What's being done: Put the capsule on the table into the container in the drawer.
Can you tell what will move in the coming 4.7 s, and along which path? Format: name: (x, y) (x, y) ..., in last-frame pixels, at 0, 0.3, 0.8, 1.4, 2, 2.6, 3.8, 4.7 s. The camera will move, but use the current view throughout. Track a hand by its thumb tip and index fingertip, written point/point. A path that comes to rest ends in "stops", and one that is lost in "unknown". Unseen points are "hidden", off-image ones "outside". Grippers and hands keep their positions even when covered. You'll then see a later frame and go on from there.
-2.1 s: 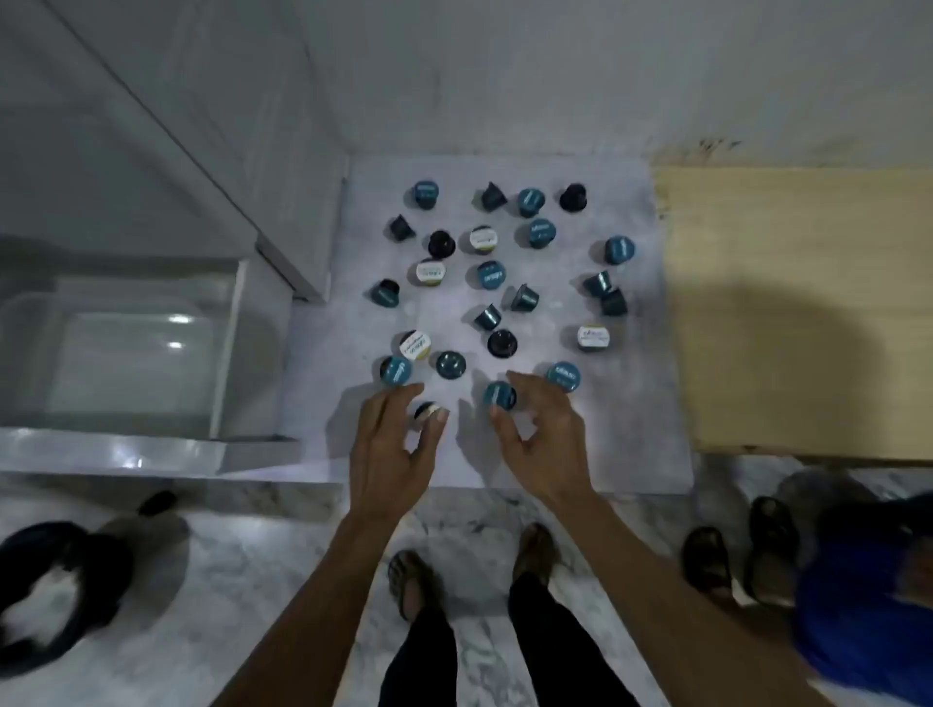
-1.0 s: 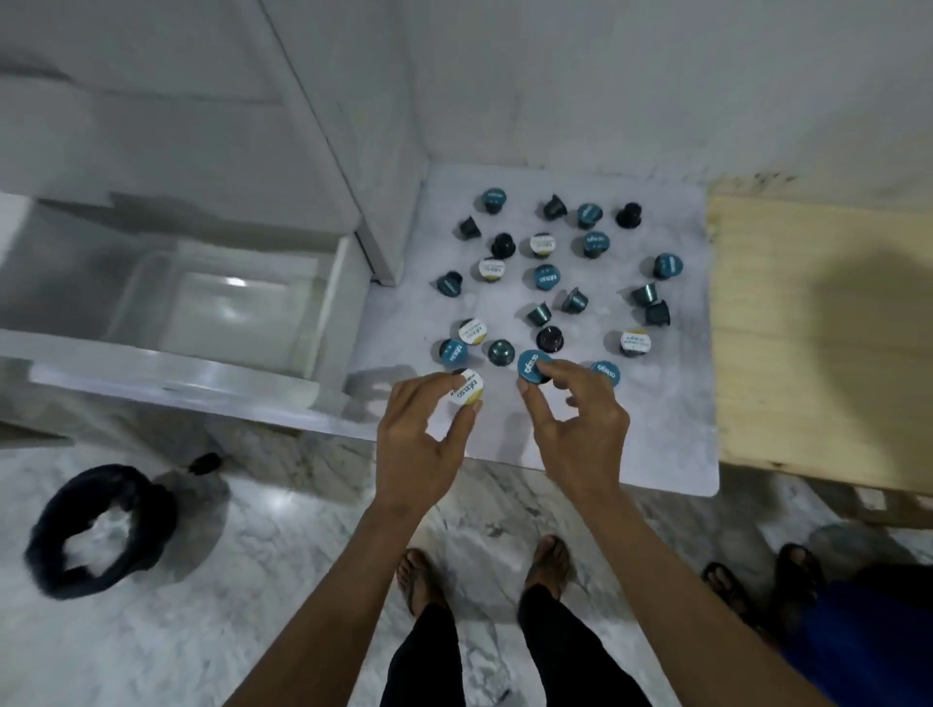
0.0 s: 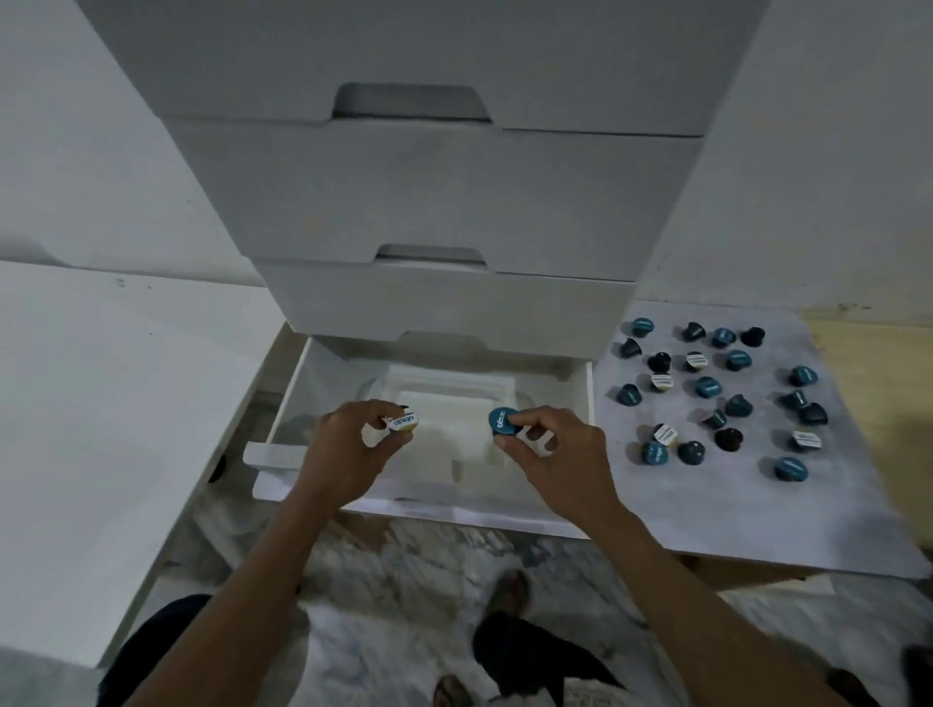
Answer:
white-lidded coffee capsule: (402, 423) (383, 415) (385, 443) (375, 458) stops
teal-lidded coffee capsule: (503, 421) (451, 411) (409, 448) (400, 462) stops
left hand: (409, 433)/(406, 412) (386, 426)/(386, 410) (382, 451)/(383, 441) (375, 453)/(371, 448) (377, 435)/(387, 411) (537, 395)/(535, 373) (671, 467)/(655, 450) (666, 471)/(651, 457)
right hand: (501, 438)/(510, 420) (451, 424)/(456, 411) (414, 457)/(411, 448) (416, 463)/(408, 460) (408, 440)/(411, 413) (558, 406)/(572, 383) (697, 460)/(696, 451) (706, 463)/(714, 454)

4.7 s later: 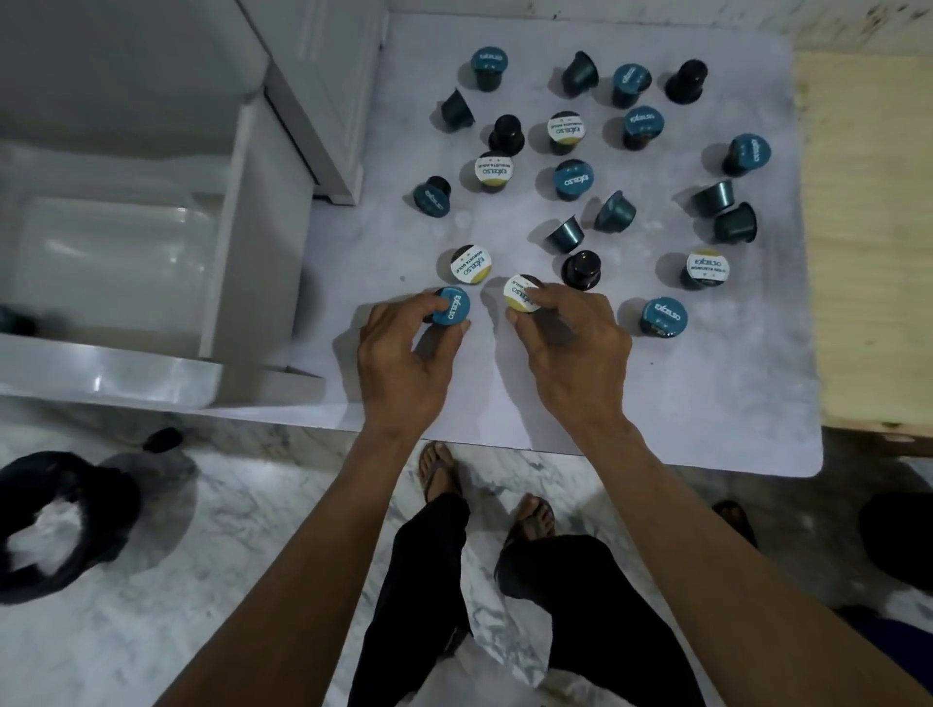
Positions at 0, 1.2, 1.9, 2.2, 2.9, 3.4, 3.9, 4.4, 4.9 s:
teal-lidded coffee capsule: (450, 305) outside (46, 293) (33, 311) (30, 325) stops
white-lidded coffee capsule: (522, 293) outside (88, 297) (99, 314) (66, 334) (71, 328) stops
left hand: (459, 324)/(438, 301) outside (18, 315)/(32, 288) (12, 317)/(20, 293) (25, 319)/(38, 293) outside (244, 158)/(232, 99) (593, 314)/(581, 267) (595, 299)/(594, 265)
right hand: (522, 311)/(538, 295) outside (77, 313)/(81, 296) (97, 328)/(93, 311) (63, 329)/(65, 315) outside/(28, 131) (347, 228)/(424, 171) (716, 345)/(746, 310) (649, 334)/(657, 311)

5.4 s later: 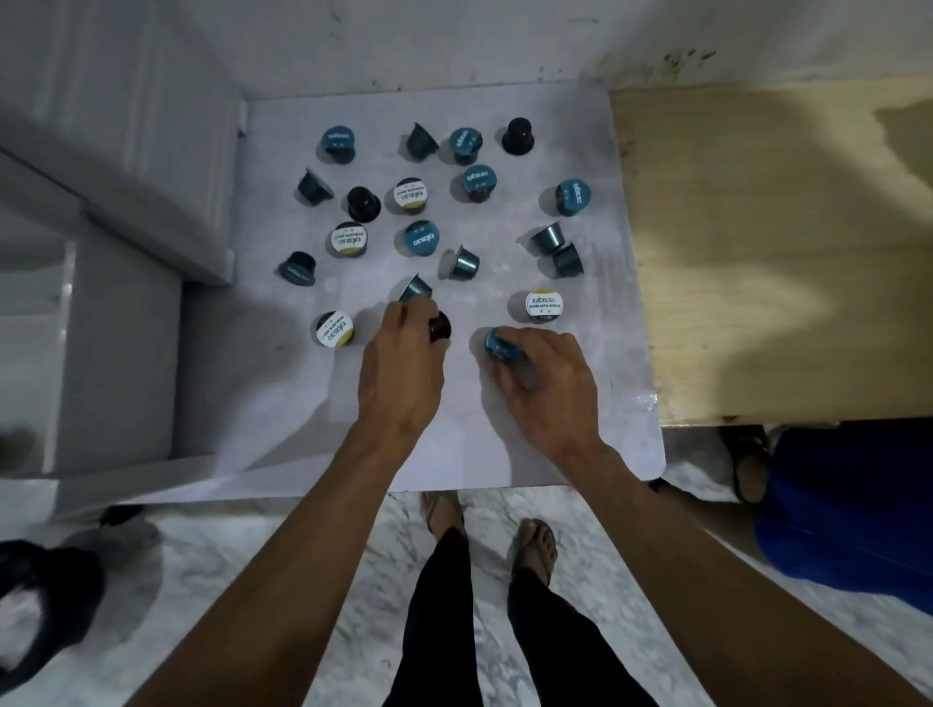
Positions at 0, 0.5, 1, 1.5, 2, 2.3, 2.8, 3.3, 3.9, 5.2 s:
teal-lidded dark coffee capsule: (439, 327) (450, 344) (447, 346) (267, 375) outside outside outside outside outside outside
teal-lidded coffee capsule: (501, 346) (495, 343) (497, 341) (389, 329) outside outside outside (5, 391) (12, 413) (28, 438)
left hand: (439, 339)/(433, 310) (459, 357)/(442, 347) (454, 363)/(438, 345) (281, 398)/(244, 375) outside outside outside outside outside outside
right hand: (504, 363)/(505, 333) (492, 359)/(503, 338) (499, 360)/(512, 340) (385, 355)/(401, 320) outside outside outside outside/(13, 387) (1, 434)/(4, 404) outside

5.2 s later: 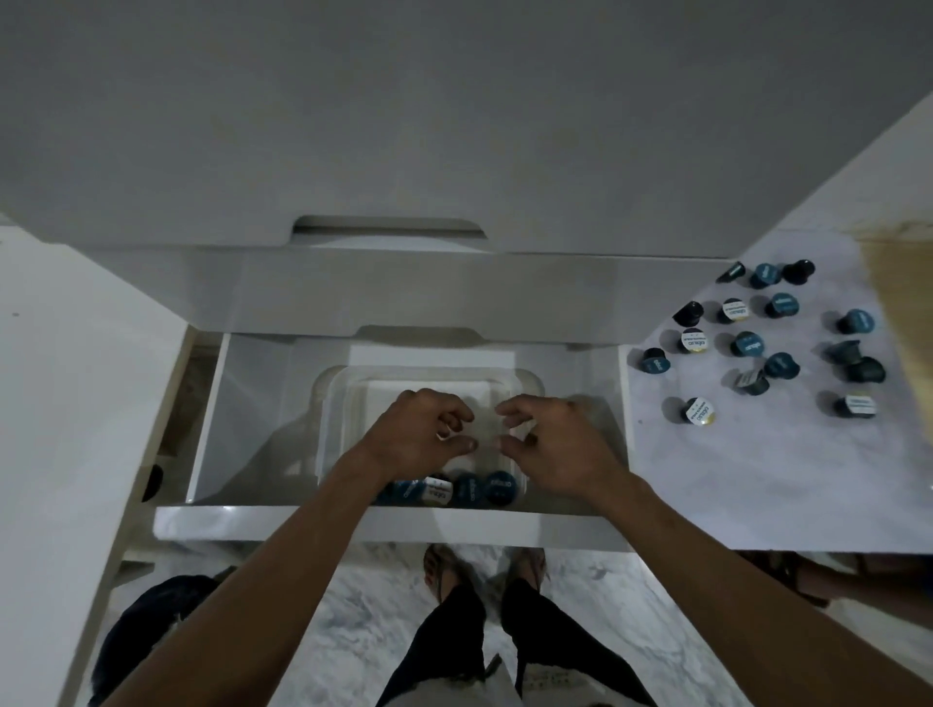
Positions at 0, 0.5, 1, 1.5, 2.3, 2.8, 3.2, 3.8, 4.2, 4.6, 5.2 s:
white-lidded coffee capsule: (752, 382) (752, 382) (752, 382) (752, 382) (776, 392) (826, 402) (830, 427) (385, 472) (343, 434) (339, 430) (332, 439)
white-lidded coffee capsule: (857, 405) (857, 405) (857, 405) (857, 405) (859, 399) (913, 404) outside (574, 457) (438, 423) (381, 427) (366, 439)
left hand: (475, 443)/(472, 420) (611, 408)/(602, 382) (862, 456)/(840, 431) (793, 383)/(738, 375) (785, 402)/(769, 386) (825, 410)/(803, 396) (806, 434)/(793, 412) (395, 470)/(373, 450) (353, 443)/(345, 419) (355, 443)/(358, 428) (350, 450)/(349, 438)
right hand: (498, 438)/(495, 408) (658, 416)/(666, 380) outside (896, 423)/(898, 397) (850, 413)/(856, 396) (890, 419)/(911, 400) (890, 425)/(909, 401) (561, 469)/(567, 444) (439, 440)/(438, 424) (387, 444)/(382, 432) (385, 457)/(381, 441)

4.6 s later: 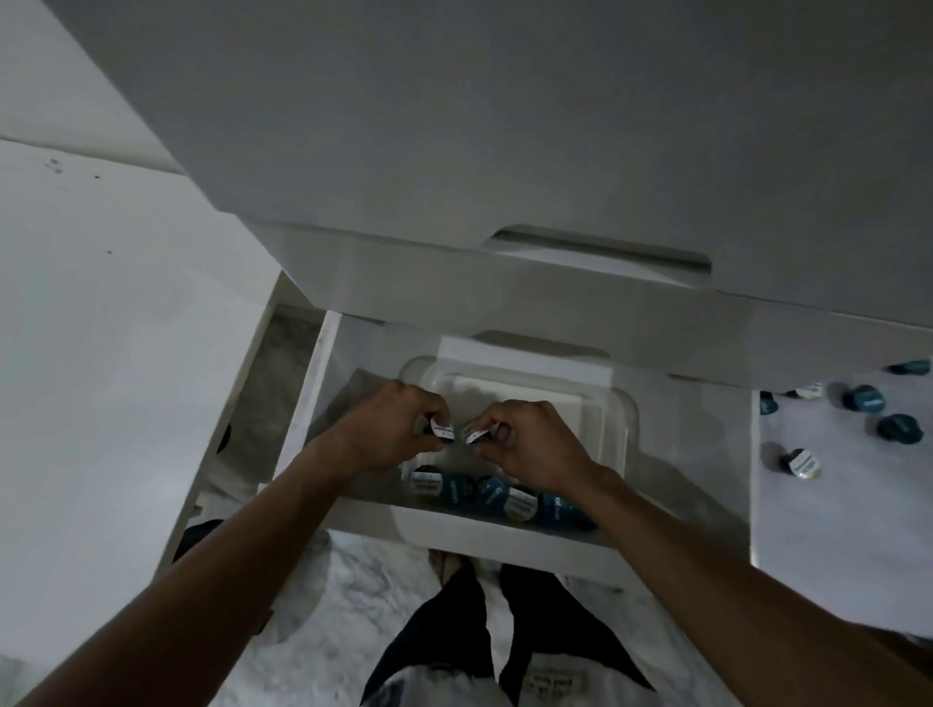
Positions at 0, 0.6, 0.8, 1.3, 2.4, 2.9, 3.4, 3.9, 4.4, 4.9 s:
white-lidded coffee capsule: (440, 430) (433, 439) (434, 444) (432, 450) stops
white-lidded coffee capsule: (480, 433) (465, 443) (467, 449) (461, 453) stops
teal-lidded coffee capsule: (900, 429) (900, 429) (900, 429) (900, 429) (900, 429) (900, 429) (904, 431) (912, 443) (917, 448) outside
left hand: (446, 443)/(450, 427) (438, 448)/(436, 434) (435, 439)/(438, 433) (441, 443)/(447, 423) outside outside/(906, 428) outside/(901, 425) outside/(924, 441) outside/(925, 443) outside
right hand: (477, 449)/(473, 435) (473, 461)/(470, 443) (475, 462)/(471, 444) (473, 459)/(469, 448) outside outside outside outside outside outside

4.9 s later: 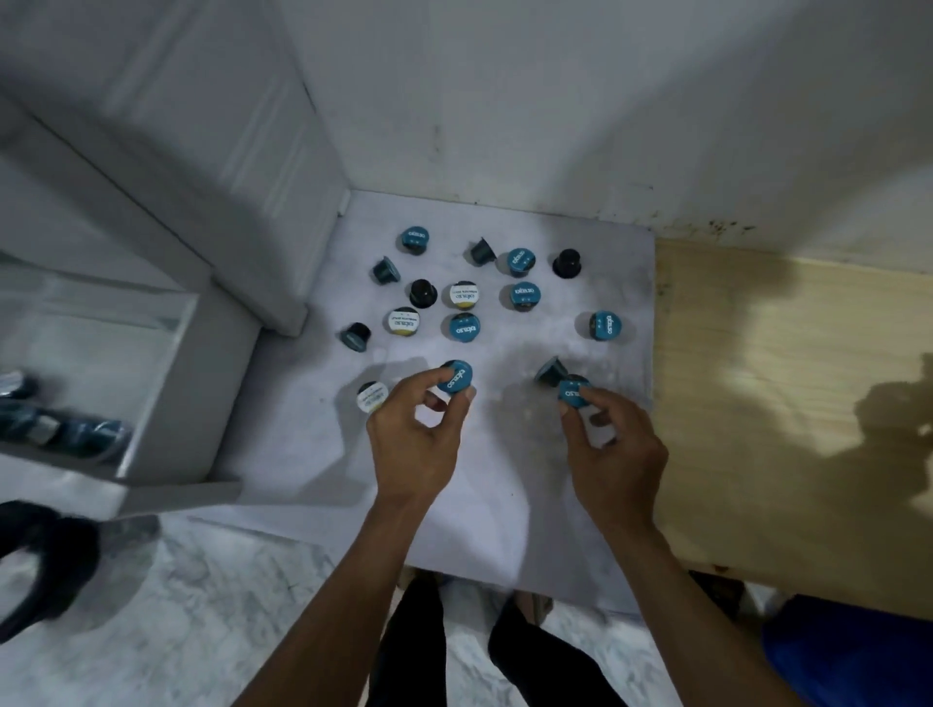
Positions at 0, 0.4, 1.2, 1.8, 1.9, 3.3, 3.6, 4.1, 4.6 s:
teal-lidded coffee capsule: (455, 376) (266, 369) outside (25, 362) (33, 366) (36, 393) (36, 393) (36, 393) hidden
teal-lidded coffee capsule: (574, 391) (404, 374) outside (46, 371) (55, 377) (70, 399) (70, 399) (70, 399) hidden
left hand: (468, 387)/(451, 371) (265, 391)/(240, 365) outside outside (9, 375)/(5, 360) outside/(13, 336) (10, 366)/(49, 330) (354, 452)/(364, 415) (502, 364)/(493, 345)
right hand: (568, 412)/(583, 392) (402, 394)/(423, 374) outside (42, 385)/(45, 374) (49, 389)/(54, 378) (36, 367)/(50, 343) (26, 363)/(69, 333) (426, 458)/(452, 434) (574, 376)/(589, 359)

